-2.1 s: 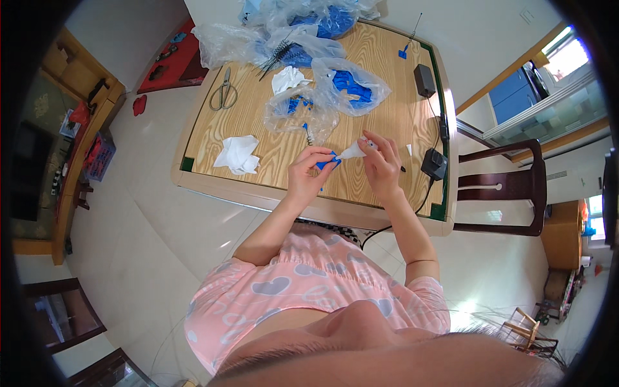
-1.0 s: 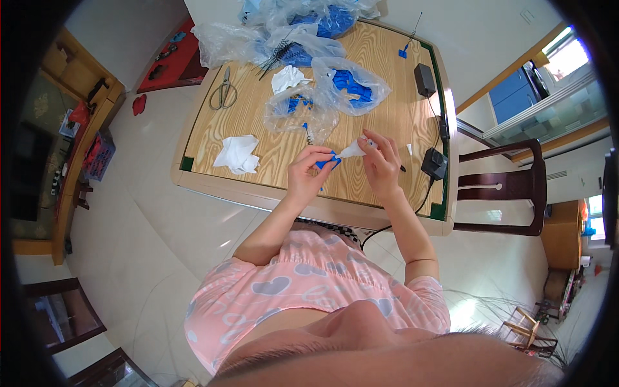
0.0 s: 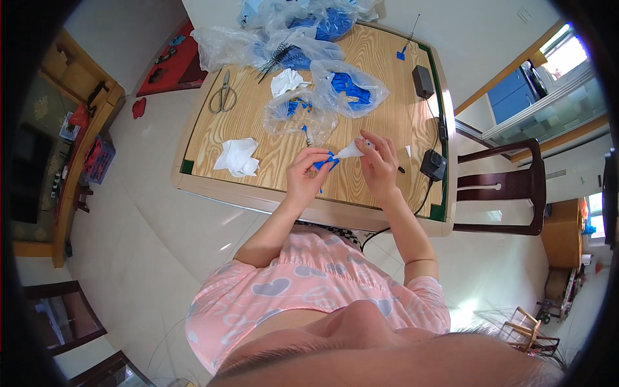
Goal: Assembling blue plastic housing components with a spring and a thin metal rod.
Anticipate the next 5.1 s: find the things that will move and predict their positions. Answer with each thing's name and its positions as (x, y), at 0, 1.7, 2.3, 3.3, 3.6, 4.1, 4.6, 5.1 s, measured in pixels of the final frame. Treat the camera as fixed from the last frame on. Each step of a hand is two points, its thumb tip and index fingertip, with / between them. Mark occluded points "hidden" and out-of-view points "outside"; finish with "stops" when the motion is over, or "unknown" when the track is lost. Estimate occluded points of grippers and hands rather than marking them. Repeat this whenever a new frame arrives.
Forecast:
blue plastic housing base: (326, 162) (325, 160) (325, 161) (324, 161) (324, 161) (315, 159) (296, 155) (291, 156)
small white glue bottle: (353, 150) (351, 149) (351, 149) (351, 149) (354, 145) (383, 125) stops
right hand: (363, 152)/(358, 141) (360, 151)/(354, 140) (360, 152)/(354, 140) (360, 152)/(354, 140) (361, 148)/(360, 136) (378, 130)/(383, 123) (355, 139)/(355, 133) (314, 146)/(309, 142)

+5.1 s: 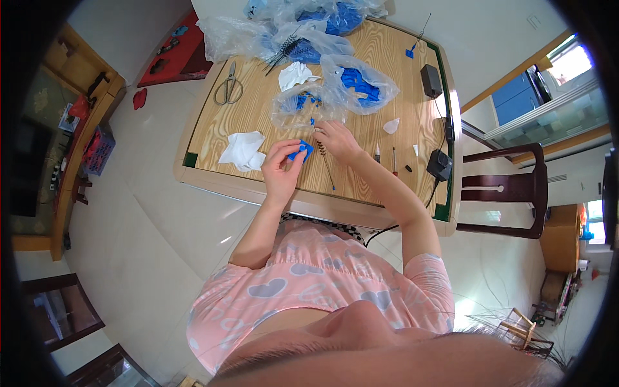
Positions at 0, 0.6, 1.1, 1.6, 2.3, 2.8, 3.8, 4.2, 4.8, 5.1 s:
blue plastic housing base: (301, 151) (307, 151) (310, 152) (324, 158) (331, 159) (332, 162) (326, 161) (331, 163) (324, 160) (323, 160)
black coiled rod with blue ends: (321, 149) (381, 127) (374, 127) (367, 136) (378, 140) (373, 145) (380, 134) (373, 143) (378, 151) (379, 151)
left hand: (303, 153)/(301, 146) (309, 153)/(307, 145) (312, 154)/(311, 146) (327, 163)/(328, 155) (332, 163)/(332, 155) (333, 166)/(334, 158) (328, 164)/(329, 158) (332, 166)/(333, 158) (325, 162)/(325, 155) (325, 163)/(325, 156)
right hand: (323, 141)/(317, 137) (355, 120)/(357, 113) (355, 124)/(354, 118) (344, 132)/(343, 127) (352, 131)/(350, 127) (343, 136)/(344, 130) (352, 130)/(346, 130) (350, 138)/(344, 136) (352, 142)/(349, 138) (349, 146)/(347, 142)

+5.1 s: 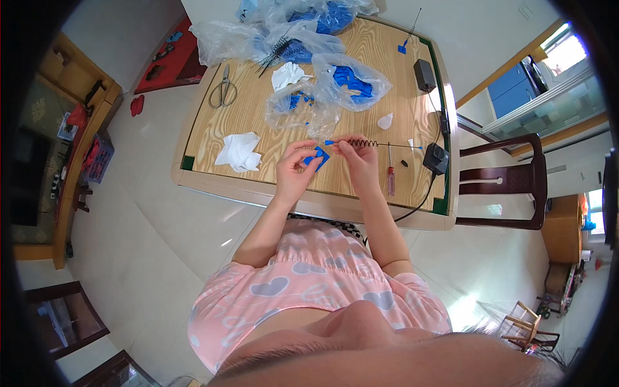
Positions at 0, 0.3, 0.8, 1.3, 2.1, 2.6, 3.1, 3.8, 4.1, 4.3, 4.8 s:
black coiled rod with blue ends: (366, 143) (371, 139) (366, 141) (365, 132) (362, 142) (352, 142) (328, 136) stops
right hand: (342, 143)/(339, 139) (344, 143)/(343, 139) (340, 142)/(339, 139) (342, 140)/(335, 140) (339, 155)/(339, 152) (333, 155)/(335, 149) (325, 151)/(329, 144) stops

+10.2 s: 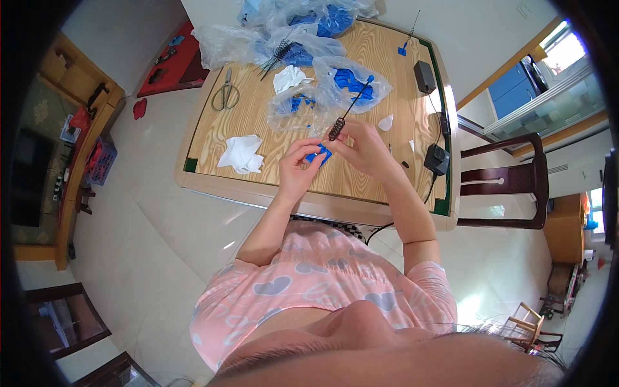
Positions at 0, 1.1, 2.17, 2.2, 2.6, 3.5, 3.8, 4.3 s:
blue plastic housing base: (319, 156) (319, 127) (320, 113) stops
black coiled rod with blue ends: (338, 128) (338, 85) (339, 65) (339, 65) (342, 64) stops
left hand: (323, 157)/(322, 150) (325, 126)/(323, 119) (327, 108)/(323, 102) stops
right hand: (329, 144)/(339, 141) (335, 109)/(330, 105) (336, 88)/(332, 88) stops

